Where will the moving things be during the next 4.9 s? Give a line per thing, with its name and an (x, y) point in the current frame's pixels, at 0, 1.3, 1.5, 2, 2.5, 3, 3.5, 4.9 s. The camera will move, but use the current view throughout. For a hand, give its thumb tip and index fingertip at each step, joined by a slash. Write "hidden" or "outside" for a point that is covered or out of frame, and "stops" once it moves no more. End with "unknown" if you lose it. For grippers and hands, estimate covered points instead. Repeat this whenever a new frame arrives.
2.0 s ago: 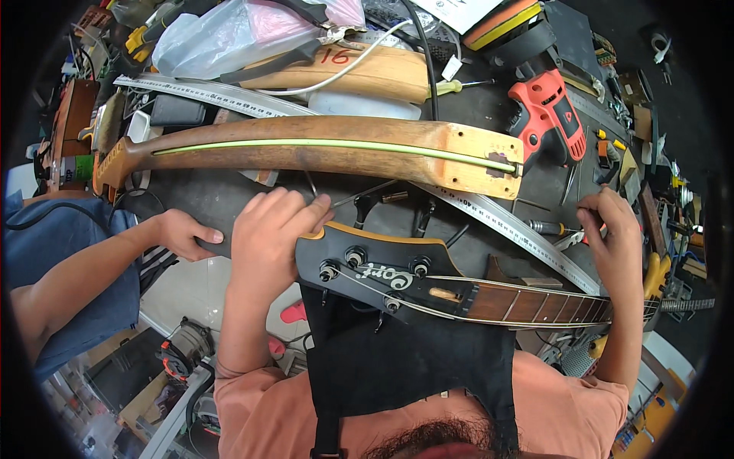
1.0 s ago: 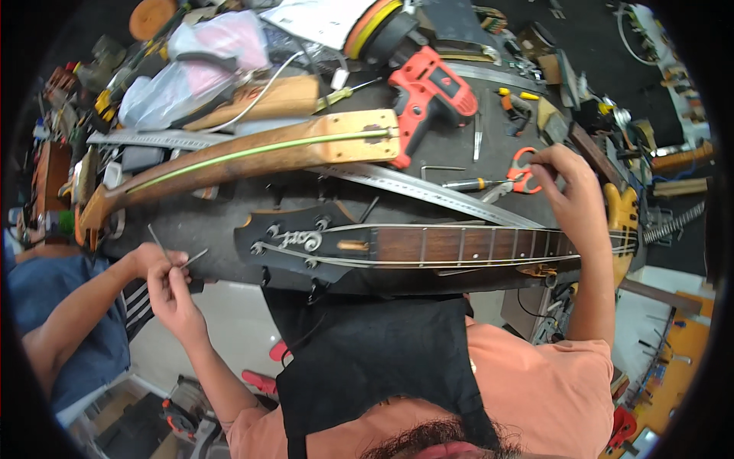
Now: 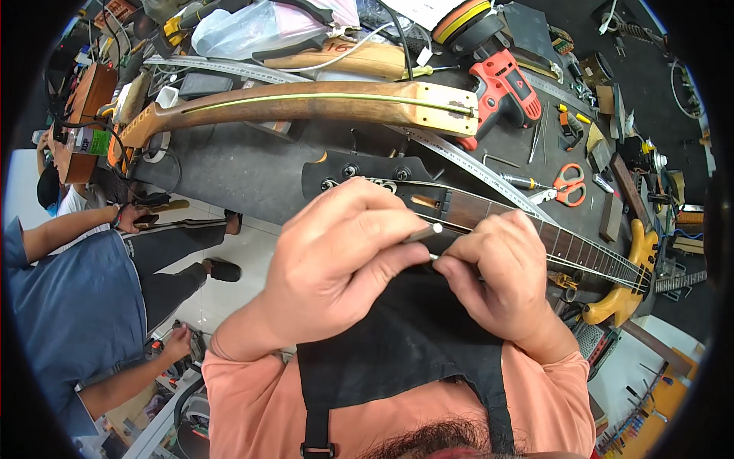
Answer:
large silver hex key: (422, 235) (395, 172) (395, 168) (397, 169) (398, 173) (408, 188) (408, 192) (280, 176)
left hand: (417, 252)/(418, 224) (384, 173)/(392, 150) (386, 164)/(398, 132) (385, 166)/(395, 142) (366, 179)/(402, 155) (359, 221)/(382, 218) (382, 237)/(403, 211) (267, 197)/(277, 177)
right hand: (436, 266)/(455, 257) (465, 246)/(495, 200) (463, 247)/(495, 201) (463, 245)/(493, 199) (464, 218)/(460, 196) (467, 222)/(461, 197) (467, 223)/(466, 198) (513, 185)/(523, 157)

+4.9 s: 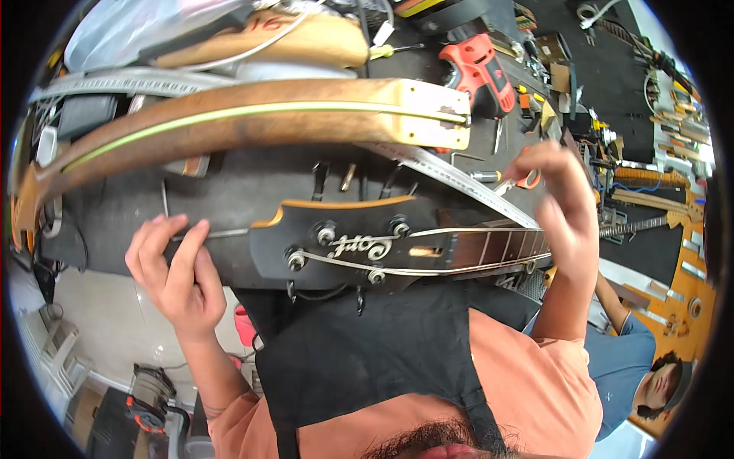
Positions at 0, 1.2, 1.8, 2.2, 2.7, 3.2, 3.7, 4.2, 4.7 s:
large silver hex key: (209, 234) (199, 252) stops
dark hex key: hidden hidden hidden hidden hidden (638, 64) (671, 132) (623, 239) (420, 166)
left hand: (195, 249)/(201, 223) (198, 254)/(197, 219) (186, 219)/(193, 183) (171, 219)/(176, 182) (161, 222)/(173, 183) (172, 226)/(180, 187) (149, 274)/(158, 257) (608, 254)/(614, 230) (427, 208)/(413, 174)
right hand: (508, 210)/(509, 168) (624, 167)/(626, 152) (624, 88)/(620, 81) (621, 48)/(615, 51) (628, 51)/(624, 55) (638, 62)/(629, 60) (669, 149)/(668, 143) (631, 227)/(656, 215) (468, 266)/(486, 199)

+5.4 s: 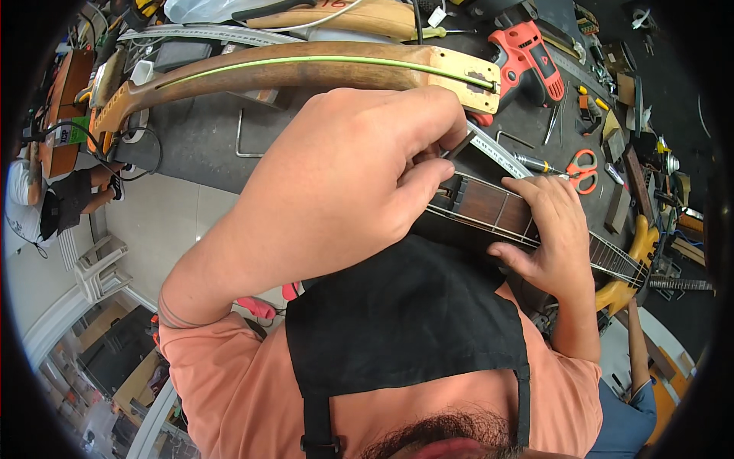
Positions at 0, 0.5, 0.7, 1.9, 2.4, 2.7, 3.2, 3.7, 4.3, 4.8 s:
dark hex key: (456, 149) (455, 154) (455, 155) hidden hidden hidden (468, 225) (535, 317) hidden hidden
left hand: (428, 164)/(435, 146) (421, 165)/(454, 142) (419, 163)/(461, 137) (418, 206)/(429, 197) (412, 216)/(437, 201) (406, 187)/(449, 168) (441, 255)/(476, 275) (495, 351)/(504, 391) (225, 150)/(204, 137) (225, 153)/(210, 143)
right hand: (490, 250)/(512, 181) (490, 248)/(512, 180) (489, 247)/(512, 181) (464, 193)/(468, 174) (468, 198)/(470, 177) (465, 201)/(471, 181) (462, 237)/(480, 221) (549, 304)/(529, 286) unknown

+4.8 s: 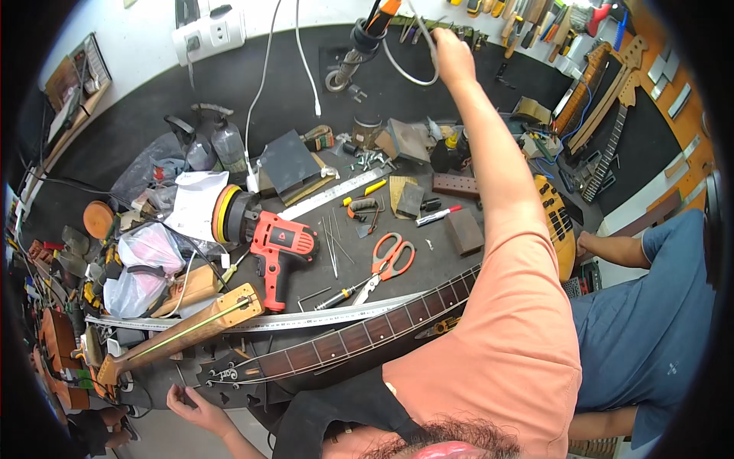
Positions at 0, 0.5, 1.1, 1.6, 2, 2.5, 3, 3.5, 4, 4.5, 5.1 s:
small silver hex key: (313, 294) (313, 294) (305, 341) (300, 379) (297, 403) (305, 417) (299, 425) (361, 388) (378, 374) (368, 371) (363, 392)
left hand: (185, 392)/(173, 388) (197, 395)/(194, 388) (198, 386)/(194, 381) (257, 422)/(244, 414) (262, 441)/(263, 437) (266, 439)/(272, 432) (293, 440)/(300, 437) (362, 401)/(363, 406) (378, 383)/(377, 390) (367, 380)/(366, 379) (369, 381)/(371, 382)
right hand: (430, 45)/(433, 39) (408, 255)/(394, 243) (325, 270)/(320, 266) (283, 409)/(284, 406) (276, 433)/(282, 427) (292, 444)/(290, 447) (394, 348)/(394, 341) (381, 369)/(387, 357) (391, 375)/(386, 367) (382, 377)/(378, 382) (387, 380)/(387, 374)

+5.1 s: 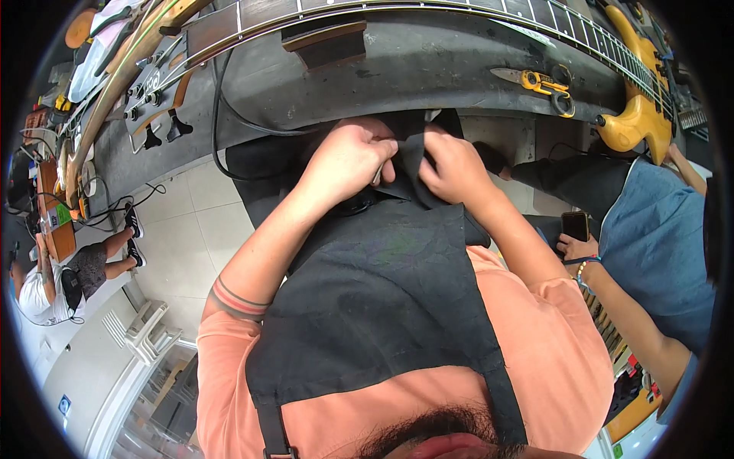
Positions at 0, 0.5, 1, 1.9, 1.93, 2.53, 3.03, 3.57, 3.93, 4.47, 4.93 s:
small silver hex key: (380, 170) (366, 146) (389, 153) (340, 172) (337, 169) (367, 111) (385, 107) (384, 113) (390, 117) (390, 137) (377, 145)
left hand: (394, 144)/(396, 149) (360, 151)/(362, 152) (378, 154)/(386, 158) (321, 135)/(342, 134) (316, 133)/(337, 132) (315, 134)/(324, 128) (336, 154)/(294, 91) (354, 158)/(331, 133) (352, 162)/(333, 149) (354, 163)/(333, 150) (353, 161)/(325, 149)
right hand: (419, 157)/(423, 147) (438, 159)/(444, 156) (418, 166)/(415, 156) (420, 154)/(426, 148) (410, 160)/(416, 150) (398, 91)/(372, 85) (404, 79)/(378, 86) (396, 76)/(369, 91) (400, 89)/(377, 95) (383, 133)/(379, 114) (375, 156)/(367, 134)

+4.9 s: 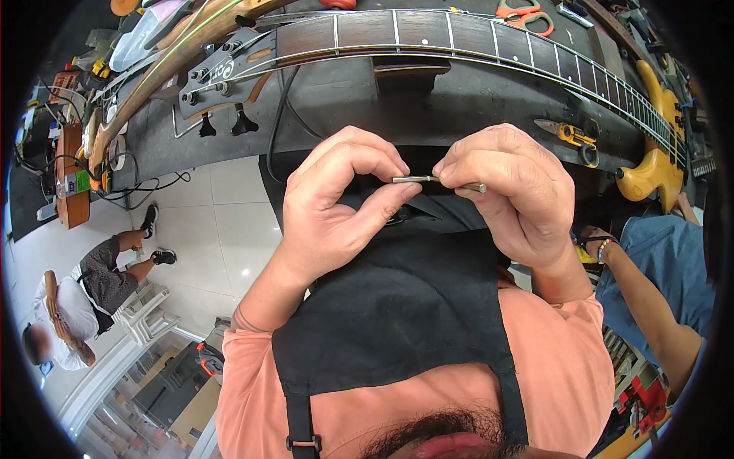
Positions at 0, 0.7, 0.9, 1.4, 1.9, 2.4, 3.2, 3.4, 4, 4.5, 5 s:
small silver hex key: (445, 180) (451, 162) (448, 161) (448, 159) (440, 183) (428, 189) (406, 176) (409, 163) (423, 158) (402, 146) hidden
left hand: (414, 188)/(395, 174) (411, 200)/(397, 187) (411, 200)/(399, 188) (412, 198)/(397, 187) (414, 196)/(395, 182) (403, 192)/(393, 182) (389, 169)/(374, 163) (391, 157)/(377, 159) (398, 162)/(390, 161) (390, 153)/(395, 140) (407, 183)/(426, 178)
right hand: (447, 191)/(447, 172) (469, 138)/(444, 138) (468, 135)/(441, 137) (465, 137)/(442, 136) (439, 189)/(441, 172) (439, 199)/(435, 183) (416, 188)/(424, 177) (415, 186)/(422, 173) (410, 183)/(408, 172) (412, 175)/(412, 153) (419, 206)/(443, 188)

